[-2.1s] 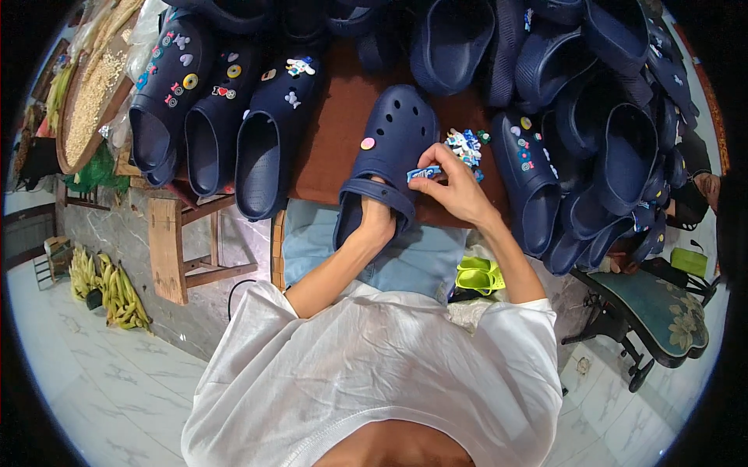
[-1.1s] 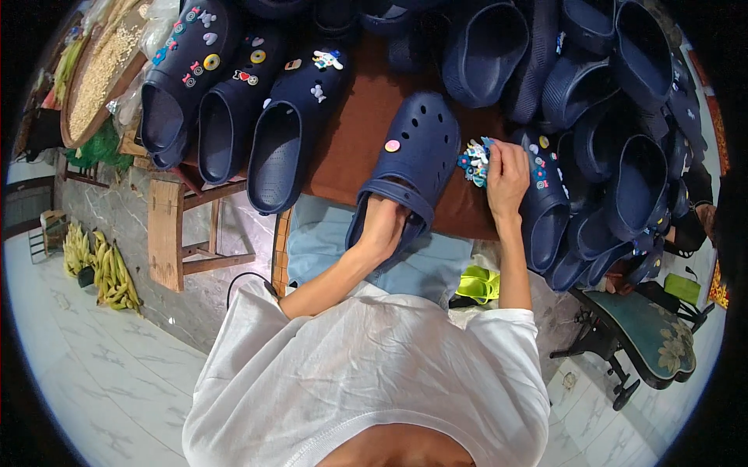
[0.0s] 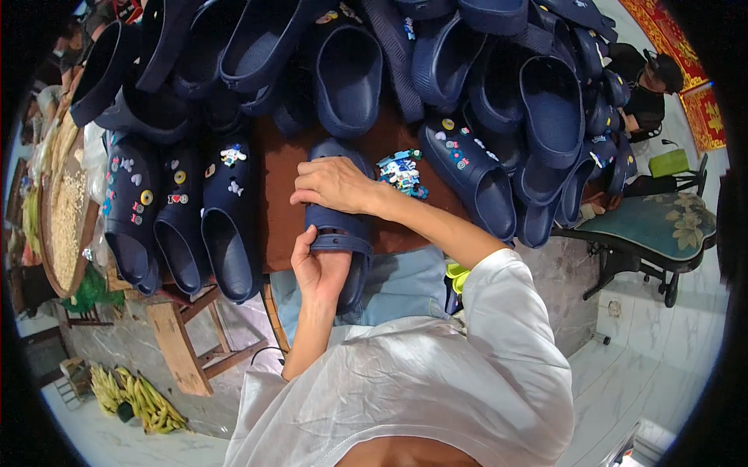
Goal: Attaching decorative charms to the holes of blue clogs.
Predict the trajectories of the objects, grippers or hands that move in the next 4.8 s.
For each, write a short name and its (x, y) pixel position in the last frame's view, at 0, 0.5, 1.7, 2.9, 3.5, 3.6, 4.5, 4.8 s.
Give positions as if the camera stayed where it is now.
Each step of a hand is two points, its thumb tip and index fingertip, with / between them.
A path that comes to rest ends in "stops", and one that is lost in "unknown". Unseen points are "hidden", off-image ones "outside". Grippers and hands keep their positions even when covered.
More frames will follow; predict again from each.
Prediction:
navy clog with heel strap: (339, 224) (335, 221) (487, 228) (587, 153) (596, 167) (594, 165) (594, 173) (594, 173)
navy clog: (231, 216) (231, 216) (231, 216) (231, 216) (231, 216) (231, 216) (230, 218) (271, 227)
small lavender mouse charm: (235, 187) (235, 187) (235, 187) (235, 187) (235, 187) (235, 187) (235, 188) (283, 207)
white cartoon dog charm: (233, 154) (233, 154) (233, 154) (233, 154) (233, 154) (233, 154) (231, 156) (276, 169)
orange and white bottle charm: (210, 170) (210, 170) (210, 170) (210, 170) (210, 170) (210, 170) (211, 173) (248, 182)
lavender heart charm: (200, 216) (200, 216) (200, 216) (200, 216) (200, 216) (200, 216) (202, 216) (240, 231)
left hand: (310, 228)/(322, 207) (297, 225)/(317, 204) (462, 332)/(478, 312) (381, 258)/(388, 239) (380, 253)/(384, 232) (376, 250)/(380, 228) (238, 201)/(235, 193) (288, 224)/(283, 209)
right hand: (295, 203)/(306, 194) (378, 177)/(380, 166) (437, 285)/(439, 268) (605, 180)/(601, 180) (613, 201)/(620, 198) (609, 199)/(618, 196) (342, 220)/(331, 201) (341, 200)/(332, 183)

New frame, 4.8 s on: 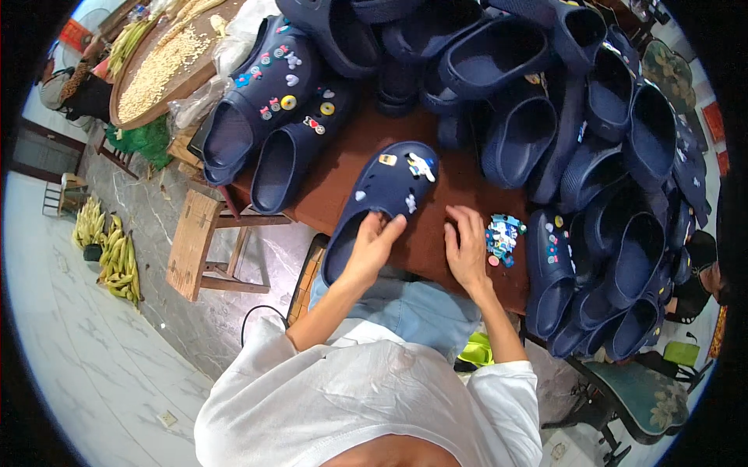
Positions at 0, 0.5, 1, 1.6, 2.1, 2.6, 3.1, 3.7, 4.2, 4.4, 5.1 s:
navy clog: (380, 208) (402, 226) (401, 219) (399, 223) stops
small lavender mouse charm: (410, 202) (436, 227) (434, 223) (434, 226) hidden hidden hidden (476, 238) hidden hidden hidden
white cartoon dog charm: (421, 166) (446, 189) (450, 191) (449, 190) (453, 192) (449, 192) (448, 187) (448, 190) (446, 187) (451, 199) (452, 201)
orange and white bottle charm: (387, 159) (415, 179) (419, 176) (418, 176) (422, 177) (417, 178) (416, 177) (415, 178) (415, 177) (419, 184) (419, 187)
lavender heart charm: (360, 195) (385, 215) (383, 206) (381, 207) (386, 208) (381, 211) (382, 211) (381, 212) stops
left hand: (402, 217)/(399, 200) (408, 234)/(416, 221) (401, 211)/(411, 204) (392, 216)/(402, 211) (390, 220)/(405, 216) (387, 219)/(402, 219) (391, 219)/(405, 222) (404, 235)/(410, 221) (417, 218)/(425, 208) (418, 220)/(426, 209) (433, 203)/(439, 194)
right hand: (449, 226)/(451, 208) (449, 197)/(457, 181) (427, 230)/(438, 213) (428, 227)/(437, 224) (437, 227)/(439, 230) (435, 221)/(435, 227) (446, 223)/(445, 222) (485, 227)/(488, 217) (432, 198)/(452, 185) (440, 198)/(461, 193) (440, 202)/(465, 195)

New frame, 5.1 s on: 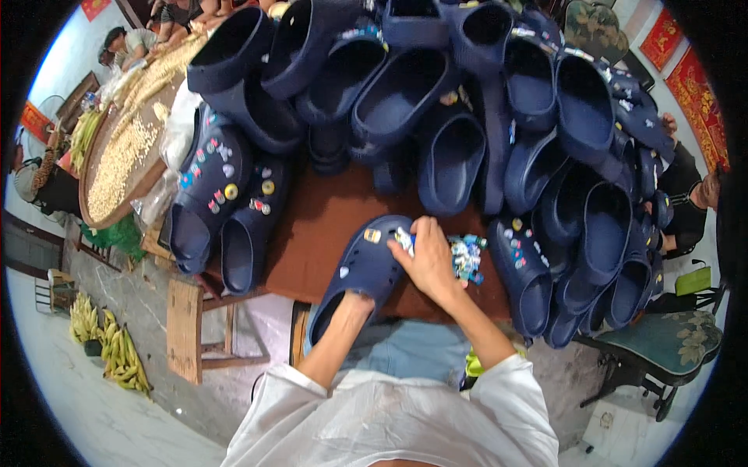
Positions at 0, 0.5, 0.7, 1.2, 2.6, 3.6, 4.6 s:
left hand: (390, 245)/(394, 234) (390, 247)/(394, 234) (383, 243)/(389, 232) (402, 242)/(406, 231) (397, 259)/(396, 252) (388, 262)/(395, 257) (327, 286)/(339, 278)
right hand: (394, 243)/(416, 230) (398, 242)/(407, 235) (394, 244)/(407, 232) (400, 242)/(405, 232) (372, 242)/(367, 226) (402, 256)/(412, 248) (354, 266)/(353, 256)

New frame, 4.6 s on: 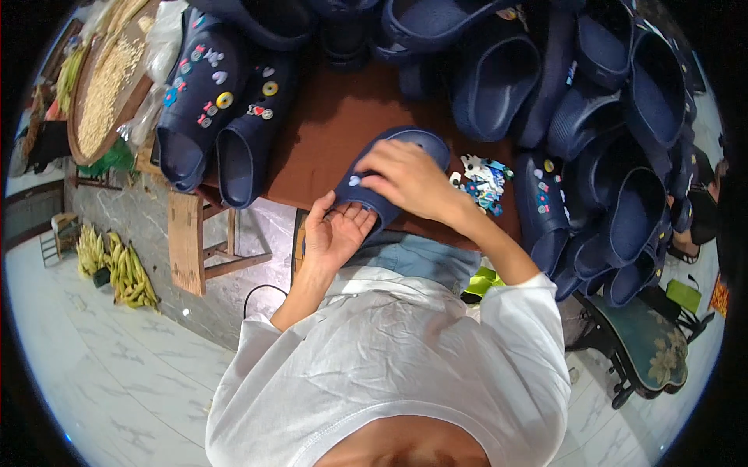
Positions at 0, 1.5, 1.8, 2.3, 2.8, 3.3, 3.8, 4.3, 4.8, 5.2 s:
navy clog: (376, 187) (381, 187) (381, 187) (379, 180) (401, 178) (523, 239) (633, 275) (651, 236) (660, 248) (660, 248)
left hand: (337, 200)/(351, 190) (340, 184)/(361, 183) (357, 189)/(371, 181) (357, 202)/(367, 192) (371, 233)/(394, 201) (470, 302)/(486, 286) (462, 247)/(474, 234) (453, 241)/(464, 231) (429, 220)/(440, 209) (423, 220)/(436, 213)
right hand: (370, 183)/(369, 170) (450, 173)/(454, 168) (473, 190)/(472, 182) (403, 241)/(418, 211) (384, 255)/(412, 212) (456, 281)/(479, 257) (613, 304)/(620, 296) (652, 284)/(647, 262) (650, 271)/(663, 270) (657, 130)/(628, 115)

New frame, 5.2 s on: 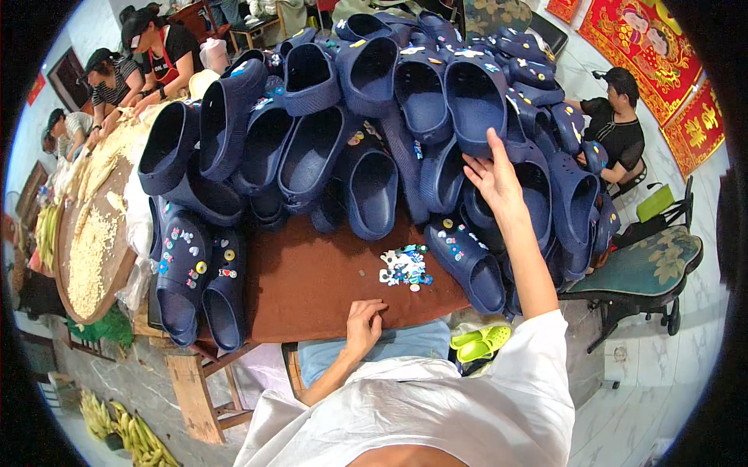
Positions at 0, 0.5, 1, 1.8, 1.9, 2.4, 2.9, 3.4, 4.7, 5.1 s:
navy clog: (476, 102) (490, 127) (355, 292) (333, 296) (333, 296) (332, 294) (334, 295) (335, 295) (328, 309) (332, 306)
blue lettering charm: hidden hidden (377, 286) (347, 279) (347, 279) (346, 273) (345, 268) (393, 273) hidden hidden
green and orange charm: hidden hidden (323, 299) (307, 279) (307, 279) (308, 278) (309, 279) (309, 279) (311, 293) (314, 288)
left hand: (376, 316)/(382, 306) (375, 312)/(383, 303) (334, 312)/(335, 300) (325, 325)/(316, 309) (347, 328)/(340, 315) (343, 285)/(347, 286) (346, 290)/(350, 292) (341, 288)/(344, 284) (342, 275)/(337, 260) (360, 282)/(360, 268)
right hand: (489, 132)/(473, 140) (493, 177)/(489, 168) (413, 355)/(413, 326) (397, 329)/(393, 320) (391, 305)/(390, 297) (351, 284)/(364, 275) (347, 276)/(362, 273) (394, 270)/(399, 266) (332, 271)/(329, 251) (327, 264)/(325, 247)

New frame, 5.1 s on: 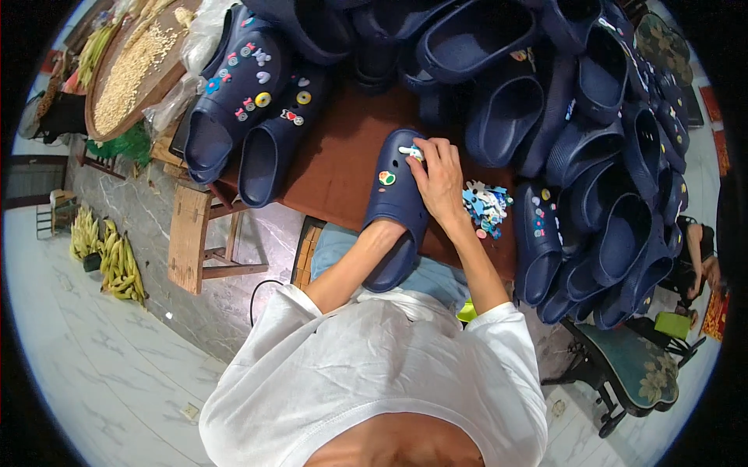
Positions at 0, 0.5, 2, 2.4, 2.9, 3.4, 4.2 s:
navy clog: (396, 208) (397, 205) (398, 206) (398, 205) (401, 206) (407, 204) (509, 207)
green and orange charm: (387, 177) (384, 171) (383, 175) (412, 182) (449, 192) hidden hidden
left hand: (437, 198)/(443, 183) (432, 198)/(441, 188) (370, 194)/(383, 180) (373, 193)/(388, 179) (372, 190)/(392, 179) (384, 206)/(391, 202) (465, 270)/(476, 238)
right hand: (412, 159)/(420, 140) (418, 161)/(430, 154) (380, 187)/(379, 170) (372, 181)/(375, 173) (443, 198)/(447, 185) (417, 241)/(430, 214) (442, 273)/(468, 240)

